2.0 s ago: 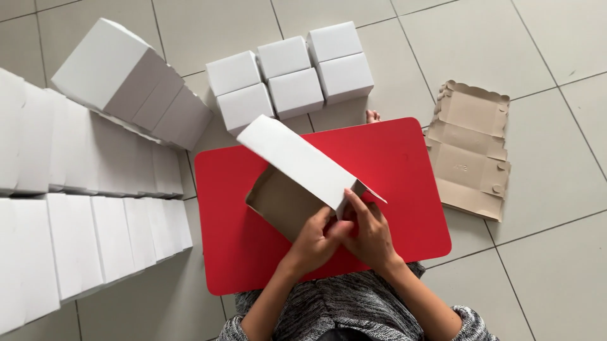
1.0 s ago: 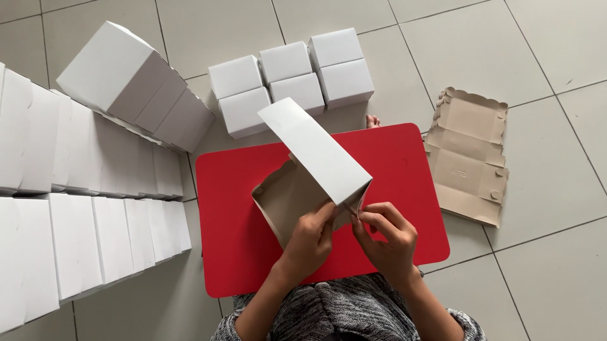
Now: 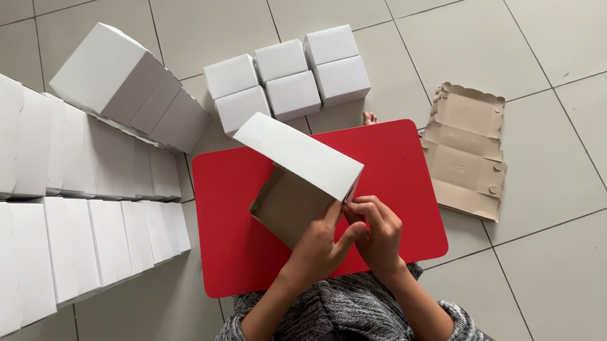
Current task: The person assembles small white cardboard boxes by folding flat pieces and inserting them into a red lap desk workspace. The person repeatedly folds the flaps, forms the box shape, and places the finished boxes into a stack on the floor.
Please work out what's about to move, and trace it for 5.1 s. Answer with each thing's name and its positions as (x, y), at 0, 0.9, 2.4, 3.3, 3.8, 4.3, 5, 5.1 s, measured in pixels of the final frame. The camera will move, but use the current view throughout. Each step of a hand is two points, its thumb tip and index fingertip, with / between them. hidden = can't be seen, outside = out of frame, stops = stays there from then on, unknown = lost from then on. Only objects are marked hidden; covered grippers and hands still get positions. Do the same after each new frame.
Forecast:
left hand: (360, 225)/(351, 197) (330, 214)/(328, 222) (326, 185)/(329, 184) (327, 200)/(330, 190) (326, 203)/(330, 194) (328, 197)/(334, 180) (338, 208)/(335, 196) (337, 209)/(333, 196)
right hand: (347, 210)/(349, 209) (333, 225)/(351, 206) (344, 186)/(341, 186) (341, 194)/(337, 196) (344, 194)/(340, 194) (341, 192)/(342, 195) (338, 211)/(333, 209) (343, 216)/(336, 212)

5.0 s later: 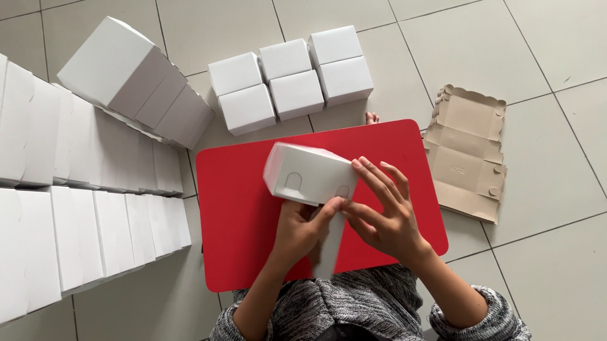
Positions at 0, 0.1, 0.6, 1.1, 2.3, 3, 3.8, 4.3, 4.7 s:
white cardboard box: (310, 177) (311, 177) (281, 165) (368, 208) (353, 191) (353, 189) (340, 190) (331, 192) (330, 189)
left hand: (342, 203)/(339, 192) (342, 204)/(337, 192) (331, 201)/(329, 186) (316, 197)/(357, 191) (352, 201)/(350, 228) (342, 167)/(357, 177) (337, 194)/(350, 198) (343, 183)/(353, 197) (348, 189)/(349, 198)
right hand: (342, 206)/(338, 204) (347, 211)/(340, 206) (407, 192)/(365, 160) (411, 217)/(378, 147) (402, 200)/(389, 165) (396, 190)/(396, 153) (344, 194)/(353, 174) (353, 183)/(351, 179) (347, 186)/(341, 180)

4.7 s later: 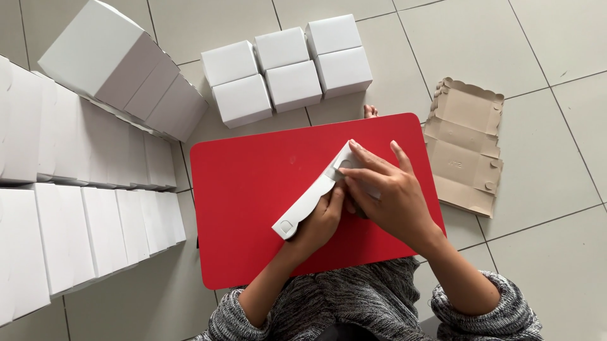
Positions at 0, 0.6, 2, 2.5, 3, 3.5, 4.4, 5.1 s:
white cardboard box: (332, 185) (333, 184) (337, 181) (343, 187) (346, 179) (344, 175) (344, 167) (364, 195)
left hand: (350, 185)/(351, 194) (345, 182)/(351, 202) (364, 191)/(374, 199) (354, 195)/(366, 215) (362, 180)/(369, 206) (351, 182)/(364, 205) (366, 210)/(365, 196) (320, 194)/(336, 186)
right hand: (350, 182)/(344, 176) (347, 184)/(343, 177) (340, 184)/(341, 156) (362, 208)/(365, 170) (379, 190)/(382, 193) (368, 198)/(371, 192) (370, 195)/(389, 160) (392, 170)/(399, 148)

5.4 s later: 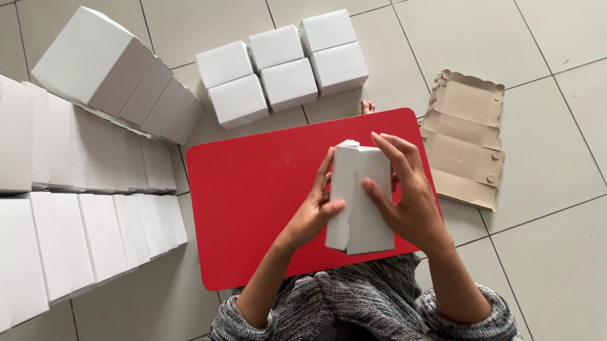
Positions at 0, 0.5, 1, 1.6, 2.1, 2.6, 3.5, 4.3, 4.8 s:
white cardboard box: (360, 199) (346, 178) (328, 170) (303, 172) (197, 68) (37, 22) (49, 32) stops
left hand: (344, 201)/(330, 148) (324, 182)/(316, 143) (346, 208)/(317, 141) (295, 214)/(271, 187) (189, 149)/(155, 133) (113, 97)/(46, 92) (226, 112)/(169, 79) (440, 168)/(438, 157) (414, 170)/(416, 164)
right hand: (362, 183)/(372, 138) (358, 227)/(348, 195) (347, 204)/(370, 164) (338, 176)/(343, 158) (245, 76)/(243, 71) outside/(82, 2) (191, 38)/(201, 20) (446, 207)/(454, 181) (443, 198)/(445, 174)

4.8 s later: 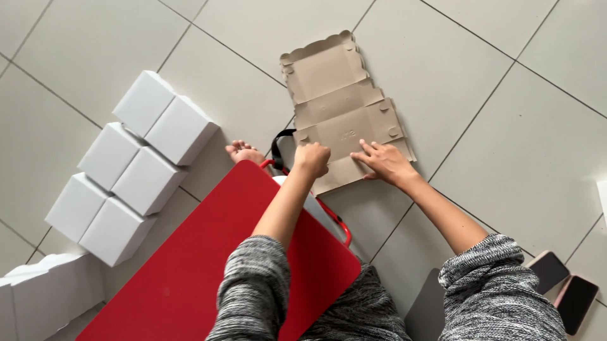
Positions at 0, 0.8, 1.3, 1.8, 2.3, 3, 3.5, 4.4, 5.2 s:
scalloped cardboard box blank: (341, 112) (325, 101) (321, 88) (333, 98) (338, 15) outside outside (162, 335) outside
scalloped cardboard box blank: hidden hidden (348, 136) (350, 141) (334, 121) (330, 151) stops
left hand: (324, 166)/(323, 158) (316, 154)/(317, 154) (330, 134)/(334, 99) (336, 171)/(339, 166) (329, 175)/(340, 164) outside outside outside outside
right hand: (365, 176)/(352, 154) (356, 143)/(354, 140) (371, 107)/(369, 101) (372, 93)/(369, 87) (421, 12)/(418, 13) outside outside outside outside

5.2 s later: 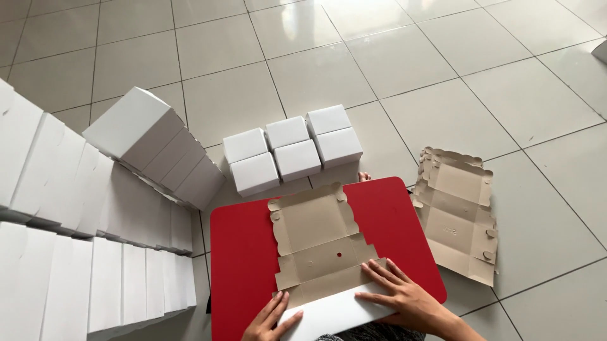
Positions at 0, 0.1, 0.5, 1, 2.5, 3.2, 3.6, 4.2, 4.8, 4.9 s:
scalloped cardboard box blank: (324, 260) (325, 259) (322, 244) (325, 243) (322, 248) (325, 248) (325, 247) (336, 242) (317, 254) (312, 254)
left hand: (285, 330)/(301, 310) (279, 318)/(294, 307) (295, 267)/(265, 250) (299, 245)/(284, 221) (289, 231)/(271, 210) (301, 232)/(287, 209) (300, 234)/(288, 212) (306, 219)/(309, 215) (347, 262)/(341, 254) (343, 263)/(336, 265)
right hand: (374, 317)/(355, 293) (379, 304)/(363, 289) (352, 243)/(364, 212) (330, 241)/(335, 215) (337, 220)/(337, 201) (339, 222)/(336, 202) (343, 223)/(339, 204) (370, 228)/(369, 223) (356, 259)/(357, 260) (355, 263)/(356, 263)

